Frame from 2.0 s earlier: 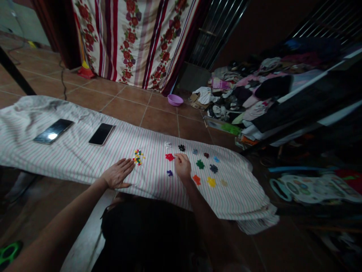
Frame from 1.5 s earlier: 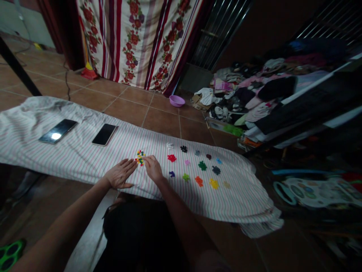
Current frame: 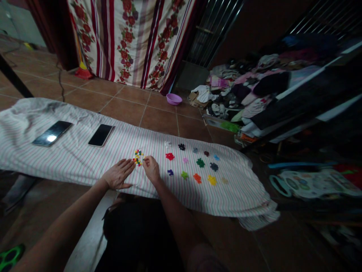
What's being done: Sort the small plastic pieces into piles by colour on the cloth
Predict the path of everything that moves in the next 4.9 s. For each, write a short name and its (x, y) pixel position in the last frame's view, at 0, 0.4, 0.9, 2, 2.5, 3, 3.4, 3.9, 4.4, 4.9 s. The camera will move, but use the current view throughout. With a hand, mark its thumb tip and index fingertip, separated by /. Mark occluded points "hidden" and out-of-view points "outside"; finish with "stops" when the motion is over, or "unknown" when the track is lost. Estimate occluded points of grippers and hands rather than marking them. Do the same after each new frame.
small green plastic piece: (143, 160) (145, 161) (149, 166) (205, 163) (201, 160) hidden hidden hidden hidden hidden
right hand: (145, 162)/(143, 160) (147, 163)/(144, 161) (152, 168)/(148, 166) (206, 165)/(204, 163) (203, 161)/(200, 160) unknown

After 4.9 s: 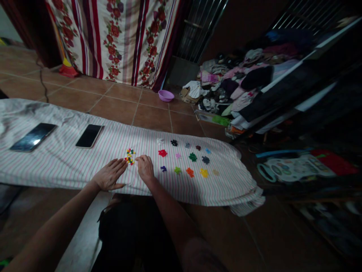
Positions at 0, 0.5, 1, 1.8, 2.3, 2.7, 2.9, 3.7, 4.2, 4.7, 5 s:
small yellow plastic piece: (136, 159) (138, 162) (141, 169) (176, 176) (205, 177) (210, 177) (209, 176) hidden hidden hidden hidden
right hand: (139, 162)/(134, 160) (138, 163)/(136, 163) (143, 171)/(140, 171) (176, 179)/(173, 178) (207, 180)/(205, 178) (211, 179)/(209, 177) (210, 180)/(208, 175) (209, 180)/(209, 175) (170, 170)/(166, 166) (143, 160)/(137, 156) (138, 156)/(134, 151)

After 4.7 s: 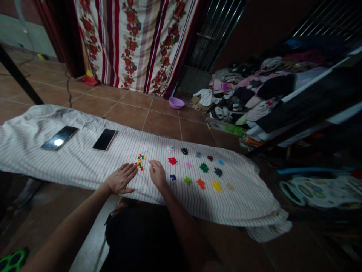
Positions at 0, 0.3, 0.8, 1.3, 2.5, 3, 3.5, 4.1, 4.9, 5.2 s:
small yellow plastic piece: hidden hidden (145, 159) (148, 163) (174, 181) (210, 188) (221, 190) (220, 188) hidden hidden
right hand: (152, 166)/(147, 162) (148, 162)/(144, 157) (147, 162)/(145, 161) (150, 167)/(146, 165) (176, 184)/(172, 180) (212, 191)/(209, 188) (222, 193)/(222, 191) (221, 191)/(218, 189) (197, 183)/(193, 180) (168, 179)/(163, 176)

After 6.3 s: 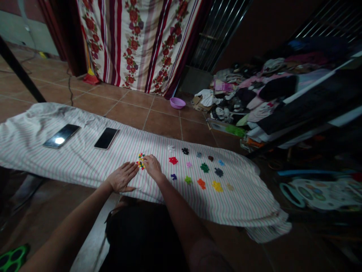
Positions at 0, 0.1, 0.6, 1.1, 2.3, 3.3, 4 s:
small yellow plastic piece: hidden (143, 158) (146, 161) (153, 167) (218, 187) (219, 186) hidden
right hand: (144, 161)/(141, 160) (144, 161)/(142, 161) (148, 163)/(147, 163) (154, 170)/(152, 169) (220, 191)/(216, 188) (222, 193)/(217, 186) (217, 184)/(213, 179)

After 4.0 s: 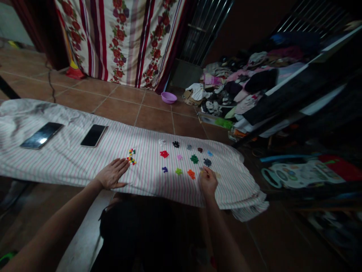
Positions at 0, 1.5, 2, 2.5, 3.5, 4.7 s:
small yellow plastic piece: hidden hidden (133, 153) (136, 154) (146, 160) (207, 170)
right hand: (205, 172)/(202, 168) (134, 155)/(129, 154) (135, 157)/(131, 156) (137, 157)/(134, 156) (146, 162)/(143, 162) (208, 172)/(205, 170)

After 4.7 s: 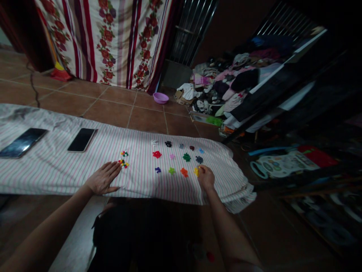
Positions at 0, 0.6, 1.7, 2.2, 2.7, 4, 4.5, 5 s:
small red plastic piece: hidden hidden hidden hidden (124, 161) (130, 158) (153, 150) (156, 151)
right hand: (200, 169)/(198, 167) (200, 170)/(194, 167) (152, 168)/(144, 166) (128, 167)/(121, 166) (131, 164)/(124, 162) (131, 160)/(130, 159) (154, 153)/(151, 151) (160, 152)/(155, 151)

